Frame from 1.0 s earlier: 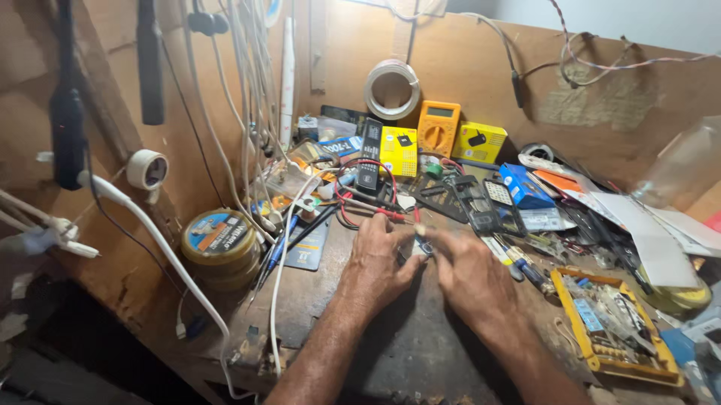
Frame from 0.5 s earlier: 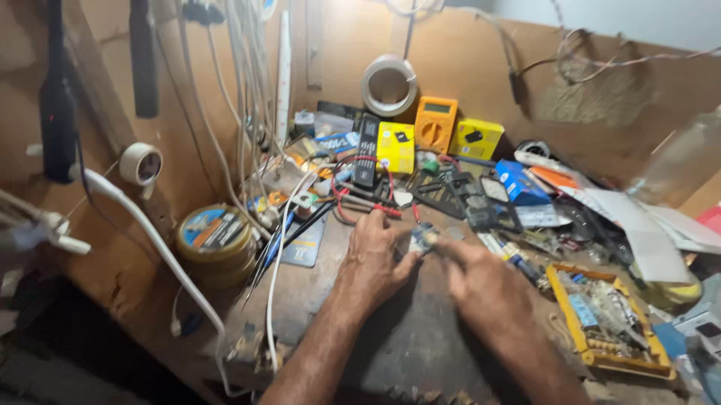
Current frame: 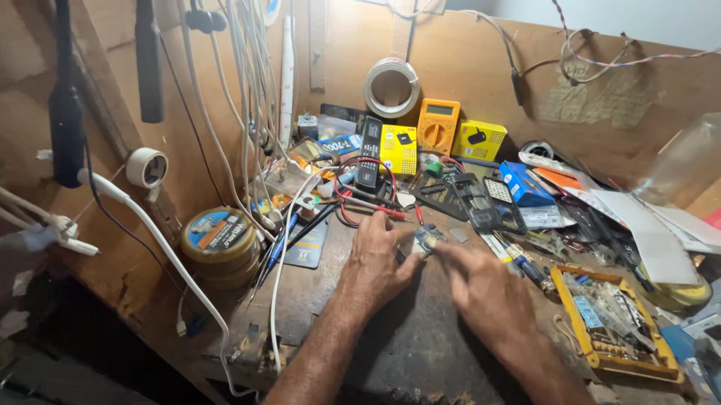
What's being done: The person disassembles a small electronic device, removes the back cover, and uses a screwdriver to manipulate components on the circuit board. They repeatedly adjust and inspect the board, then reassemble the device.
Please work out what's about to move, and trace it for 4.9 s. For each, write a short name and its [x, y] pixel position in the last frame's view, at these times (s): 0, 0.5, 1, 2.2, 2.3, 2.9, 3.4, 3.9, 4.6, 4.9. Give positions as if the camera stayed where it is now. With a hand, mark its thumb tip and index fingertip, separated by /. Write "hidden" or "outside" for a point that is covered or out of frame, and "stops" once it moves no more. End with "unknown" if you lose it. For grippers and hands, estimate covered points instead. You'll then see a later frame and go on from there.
small toothbrush with green grip: [434, 244] [433, 251] [433, 249] [452, 237] [447, 235] [451, 244] [458, 245] [458, 248] [472, 259] [457, 252]
small blue circuit board: [422, 242] [429, 238] [427, 237] [436, 251] [432, 252] [433, 255] [435, 249] stops
right hand: [448, 269]/[438, 248] [447, 265]/[437, 245] [447, 262]/[440, 245] [459, 247]/[459, 235] [456, 247]/[455, 235] [463, 248]/[461, 235] [471, 255]/[468, 241] [469, 260]/[466, 244] [475, 268]/[469, 255] [467, 272]/[460, 251]

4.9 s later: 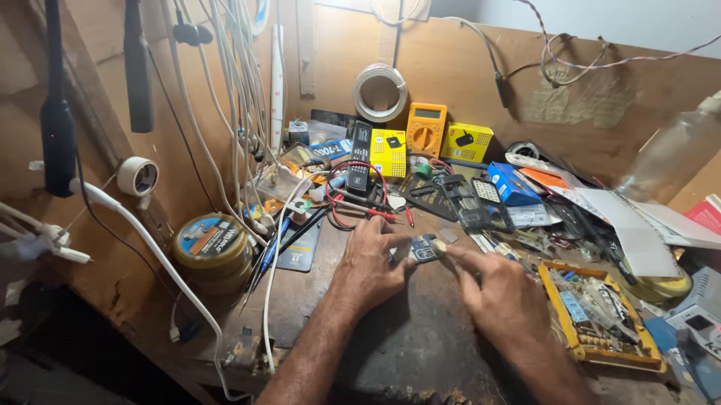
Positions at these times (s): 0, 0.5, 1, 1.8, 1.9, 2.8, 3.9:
small toothbrush with green grip: [447, 251] [464, 232] [453, 232] [455, 231] [454, 230] [456, 231] [476, 227]
right hand: [457, 270]/[449, 250] [451, 243]/[469, 244] [439, 247]/[459, 252] [438, 247]/[458, 253] [438, 248]/[458, 252] [439, 249]/[458, 255] [457, 232]/[474, 243]

